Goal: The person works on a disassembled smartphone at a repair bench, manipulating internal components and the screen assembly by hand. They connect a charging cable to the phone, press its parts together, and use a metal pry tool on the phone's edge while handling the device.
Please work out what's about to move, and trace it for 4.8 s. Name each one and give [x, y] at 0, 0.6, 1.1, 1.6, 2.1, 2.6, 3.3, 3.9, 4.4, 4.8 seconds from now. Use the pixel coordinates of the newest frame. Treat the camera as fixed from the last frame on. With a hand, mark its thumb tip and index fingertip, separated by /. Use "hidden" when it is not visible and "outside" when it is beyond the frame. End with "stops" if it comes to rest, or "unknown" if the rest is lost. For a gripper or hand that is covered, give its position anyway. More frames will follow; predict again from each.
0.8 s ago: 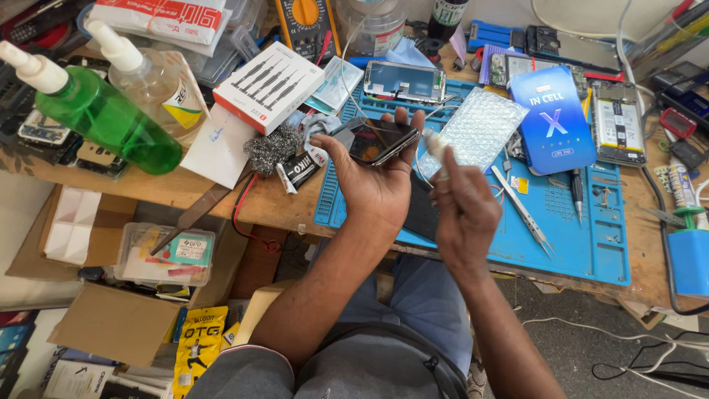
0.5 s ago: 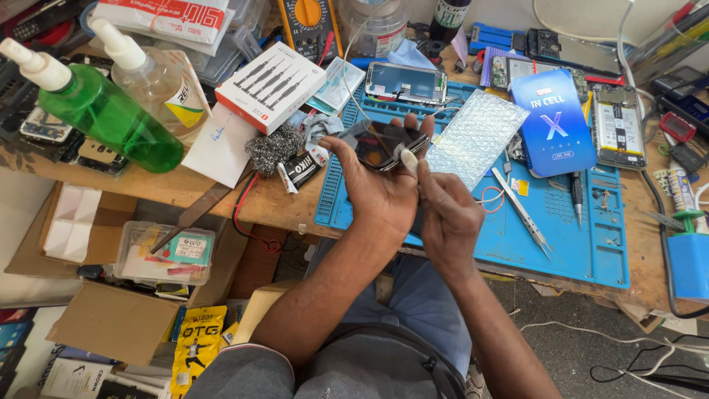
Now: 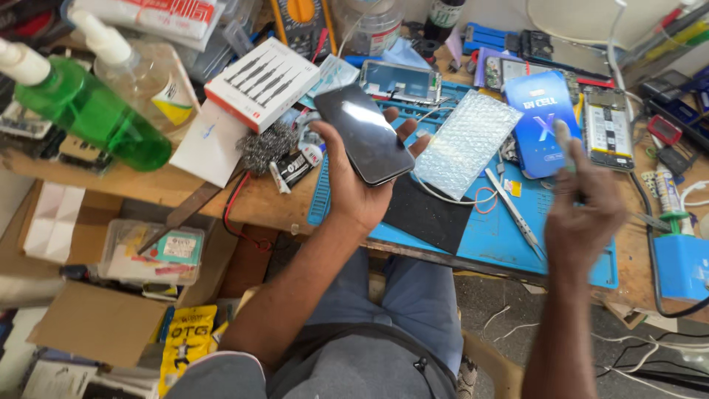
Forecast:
black smartphone: [364, 134] [346, 146] [348, 140] [355, 140] [350, 135] [371, 96] [411, 65] [406, 65] stops
green and white toothbrush: [576, 177] [563, 234] stops
white charging cable: [443, 197] [413, 162] [412, 175] [403, 173] [404, 174] [423, 192] stops
left hand: [312, 127]/[372, 110] [296, 141]/[346, 109] [289, 134]/[345, 109] [296, 137]/[352, 109] [299, 151]/[350, 106] [324, 82]/[380, 59] [375, 34]/[433, 45] [373, 49]/[428, 49] [377, 60]/[431, 57] [375, 61]/[430, 60]
right hand: [558, 176]/[567, 145] [409, 181]/[420, 170] [421, 180]/[422, 167] [411, 183]/[413, 171] [408, 180]/[412, 169] [440, 160]/[449, 137] [451, 87]/[451, 67] [403, 124]/[443, 62] [397, 129]/[440, 59] [396, 130]/[440, 62]

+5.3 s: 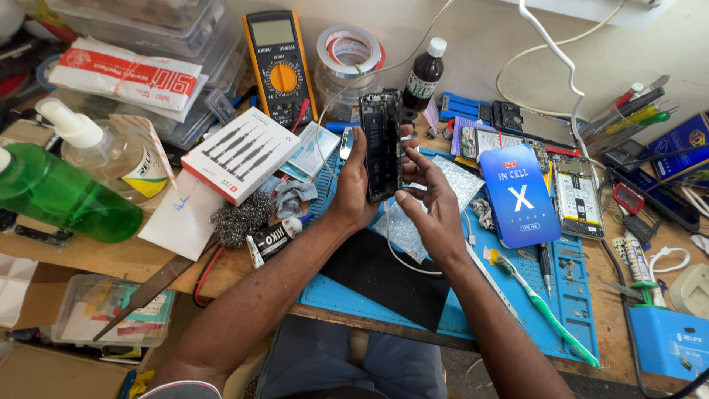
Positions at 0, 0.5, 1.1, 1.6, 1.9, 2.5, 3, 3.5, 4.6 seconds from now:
left hand: [352, 130]/[405, 127] [374, 138]/[392, 133] [383, 135]/[384, 132] [379, 146]/[384, 130] [379, 149]/[381, 128] [380, 145]/[378, 124] [382, 143]/[378, 126] [382, 136]/[379, 125] [380, 142]/[385, 135]
right hand: [398, 196]/[408, 149] [427, 186]/[413, 155] [422, 190]/[416, 155] [422, 188]/[417, 152] [420, 189]/[417, 153] [417, 191]/[416, 153] stops

